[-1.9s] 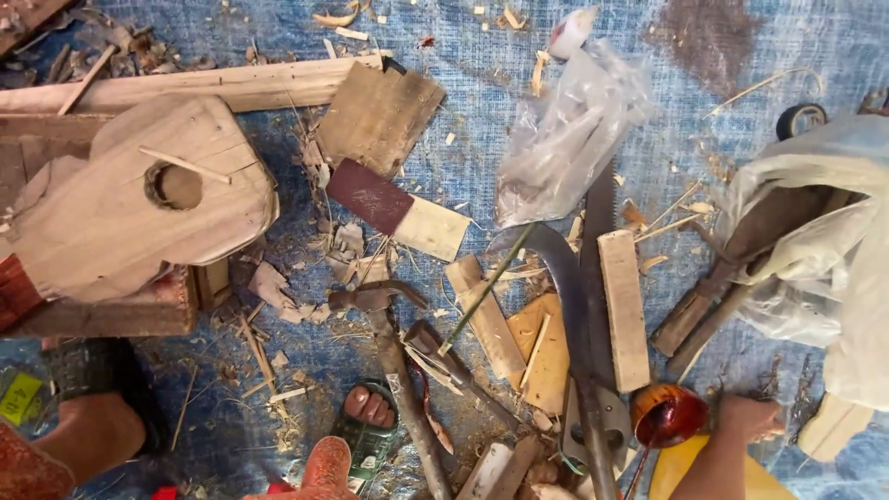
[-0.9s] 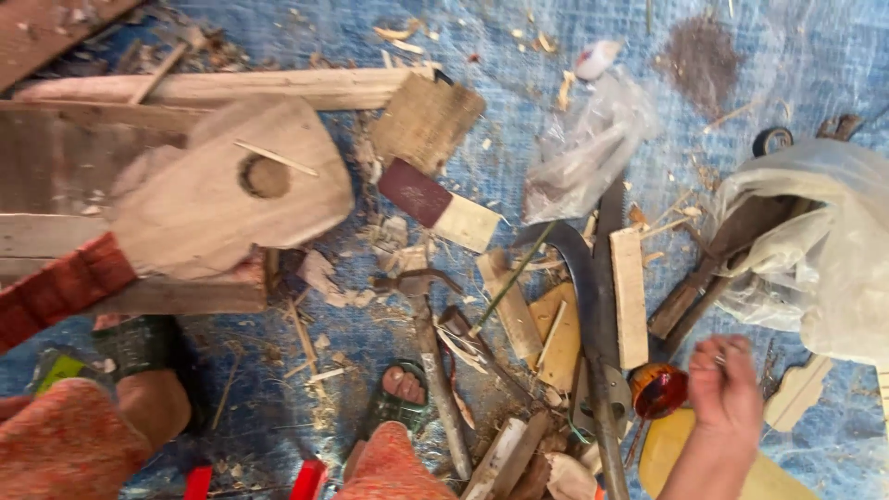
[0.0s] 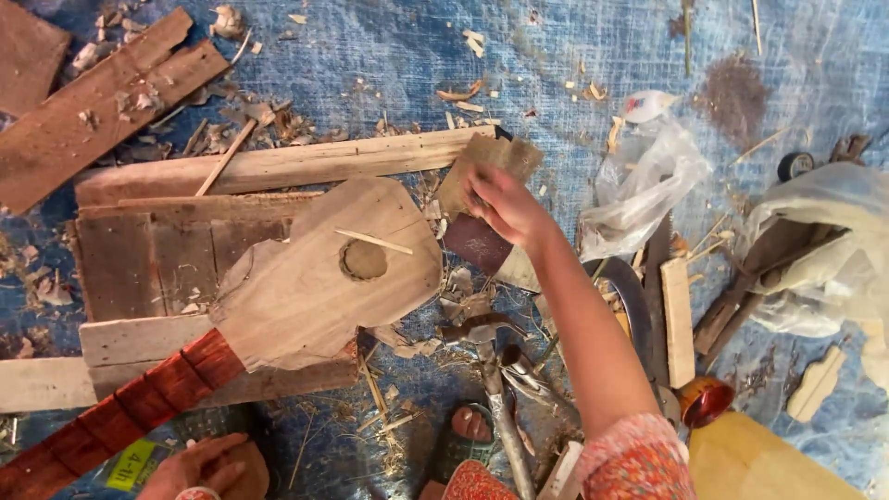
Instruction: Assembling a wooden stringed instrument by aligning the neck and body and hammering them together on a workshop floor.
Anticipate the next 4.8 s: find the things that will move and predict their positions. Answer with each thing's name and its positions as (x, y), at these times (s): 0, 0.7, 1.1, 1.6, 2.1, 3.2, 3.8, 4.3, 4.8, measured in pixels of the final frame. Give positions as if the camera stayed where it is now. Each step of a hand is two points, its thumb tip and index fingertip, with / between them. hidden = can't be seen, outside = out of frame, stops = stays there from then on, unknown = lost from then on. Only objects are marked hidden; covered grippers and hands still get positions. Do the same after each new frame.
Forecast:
thin square brown wooden board: (486, 167) (486, 167) (476, 190) (488, 197) (507, 225) stops
bunch of small nails: (476, 199) (490, 204) (514, 232) stops
left hand: (236, 471)/(241, 444) (230, 462)/(231, 448) (229, 462)/(233, 449) (227, 458)/(230, 446) (222, 455)/(226, 444) (224, 457)/(229, 448) (224, 459)/(229, 448) (229, 461)/(234, 451) (242, 456)/(248, 445)
right hand: (472, 185)/(470, 181) (498, 197)/(488, 185) (518, 178)/(505, 158) (537, 179)/(536, 174) (563, 249)/(573, 231) (515, 221)/(515, 227) (559, 219)/(547, 205) (540, 222)/(540, 221) (546, 224)/(548, 213)

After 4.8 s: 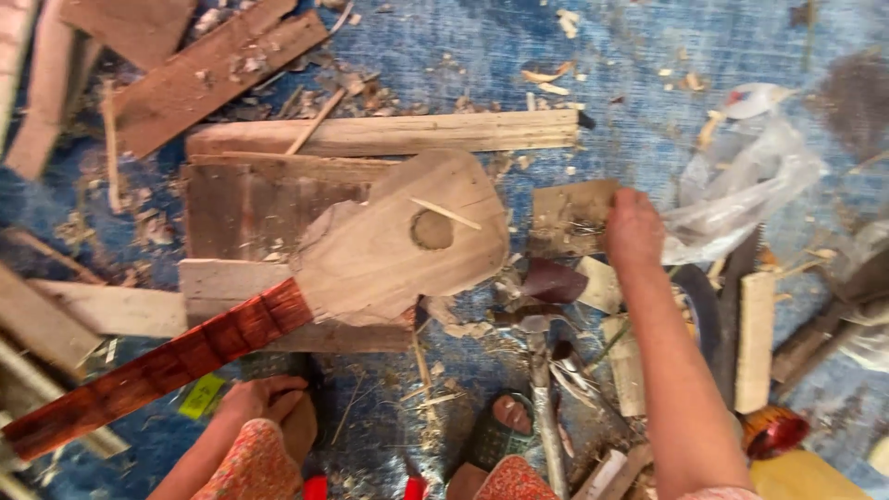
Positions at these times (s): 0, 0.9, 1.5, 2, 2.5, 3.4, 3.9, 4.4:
wooden stringed instrument with red neck: (333, 278) (333, 278) (333, 278) (333, 278) (333, 261) (335, 275) (341, 278) (357, 275)
claw hammer: (543, 392) (543, 392) (543, 392) (565, 360) (573, 366) (589, 377) (399, 338) (359, 338)
single small nail: hidden (468, 347) (404, 380) (302, 260) (304, 247) (318, 244) (327, 242) (339, 236)
left hand: (293, 399)/(299, 390) (395, 405)/(412, 388) (385, 416)/(375, 417) (302, 267)/(297, 261) (296, 257)/(296, 246) (312, 255)/(316, 249) (318, 250)/(326, 252) (335, 245)/(334, 242)
right hand: (615, 215)/(619, 203) (485, 352)/(481, 313) (411, 404)/(408, 354) (552, 326)/(583, 297) (556, 349)/(559, 340) (575, 409)/(592, 351) (406, 346)/(418, 289) (368, 340)/(391, 284)

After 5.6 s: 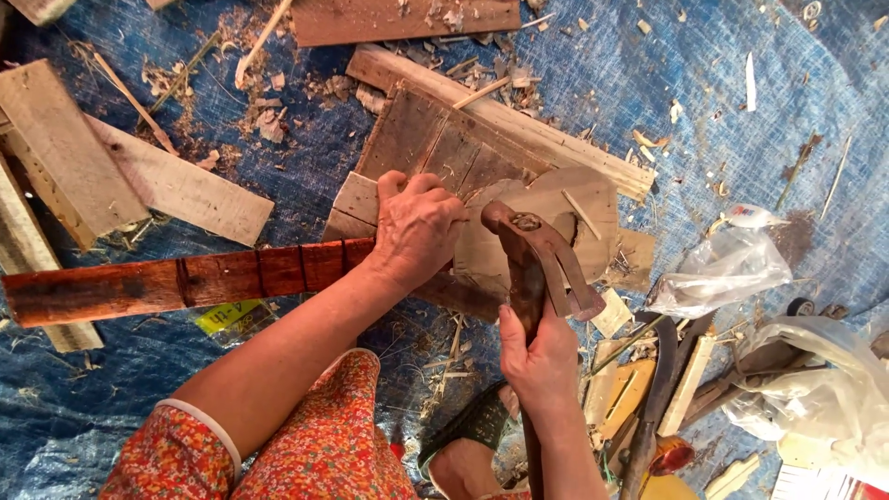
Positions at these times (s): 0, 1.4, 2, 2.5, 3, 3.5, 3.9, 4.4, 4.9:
claw hammer: (528, 303) (508, 298) (525, 301) (510, 294) (509, 294) (519, 300) (506, 294) (521, 295) (531, 308)
left hand: (455, 219)/(460, 221) (455, 225)/(453, 224) (456, 226)/(452, 225) (453, 230)/(465, 197) (460, 221)/(457, 220) stops
right hand: (504, 309)/(533, 279) (484, 308)/(520, 270) (509, 303)/(534, 274) (488, 304)/(526, 262) (492, 302)/(518, 274) (497, 308)/(534, 268) (484, 301)/(516, 265) (505, 297)/(527, 269) (508, 321)/(542, 271)

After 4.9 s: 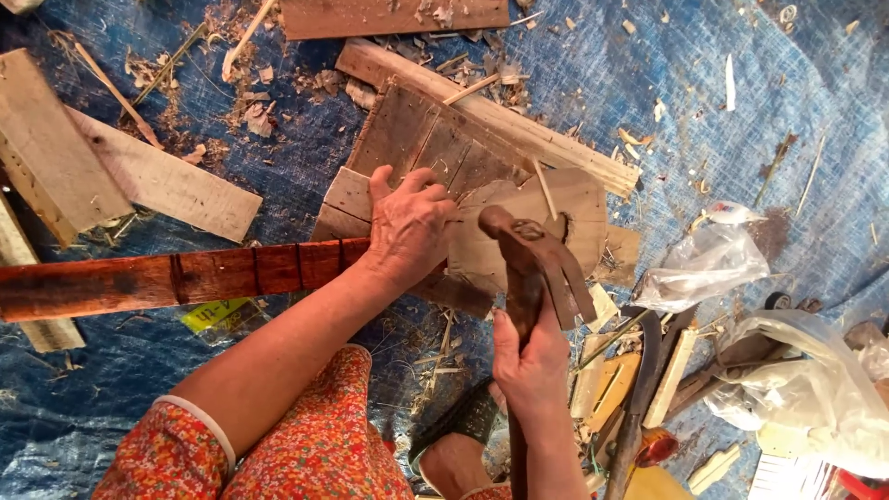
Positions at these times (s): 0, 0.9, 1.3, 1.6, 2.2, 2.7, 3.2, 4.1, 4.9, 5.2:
claw hammer: (524, 306) (502, 293) (513, 305) (510, 296) (525, 306) (509, 297) (492, 229) (485, 224) (507, 297) (525, 299)
right hand: (502, 319)/(534, 270) (477, 306)/(500, 288) (495, 310)/(524, 276) (490, 304)/(501, 290) (510, 307)/(537, 273) (493, 303)/(515, 273) (466, 228)/(503, 197) (464, 227)/(495, 191) (495, 310)/(528, 265) (509, 310)/(543, 262)

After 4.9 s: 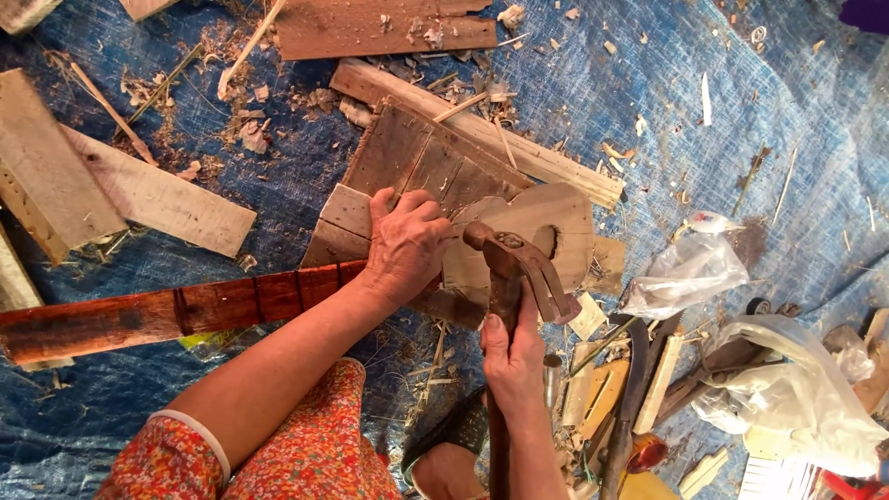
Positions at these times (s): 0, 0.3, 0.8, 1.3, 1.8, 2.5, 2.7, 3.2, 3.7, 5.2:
claw hammer: (504, 308) (521, 310) (496, 307) (505, 304) (525, 315) (524, 316) (495, 308) (520, 312) (504, 309) (501, 303)
right hand: (492, 321)/(524, 277) (506, 322)/(539, 273) (482, 324)/(484, 308) (495, 317)/(516, 269) (514, 328)/(544, 276) (510, 335)/(539, 278) (484, 324)/(490, 290) (505, 332)/(528, 282) (494, 325)/(516, 282) (489, 315)/(514, 284)

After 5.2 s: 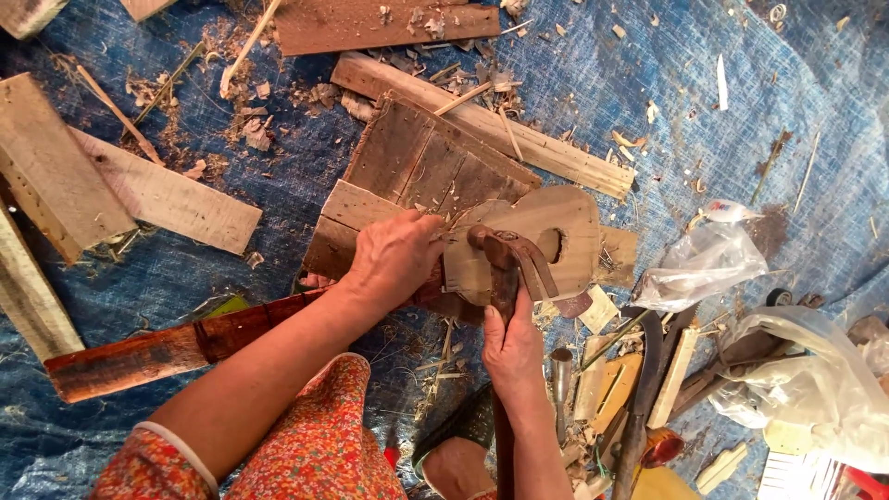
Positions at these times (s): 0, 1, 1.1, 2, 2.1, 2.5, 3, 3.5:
claw hammer: (504, 297) (528, 316) (524, 316) (533, 338) (486, 306) stops
right hand: (491, 309)/(518, 278) (504, 324)/(520, 272) (507, 325)/(521, 282) (499, 369)/(501, 341) (474, 324)/(493, 277) (469, 322)/(492, 274) (468, 311)/(487, 291) (468, 319)/(496, 268)

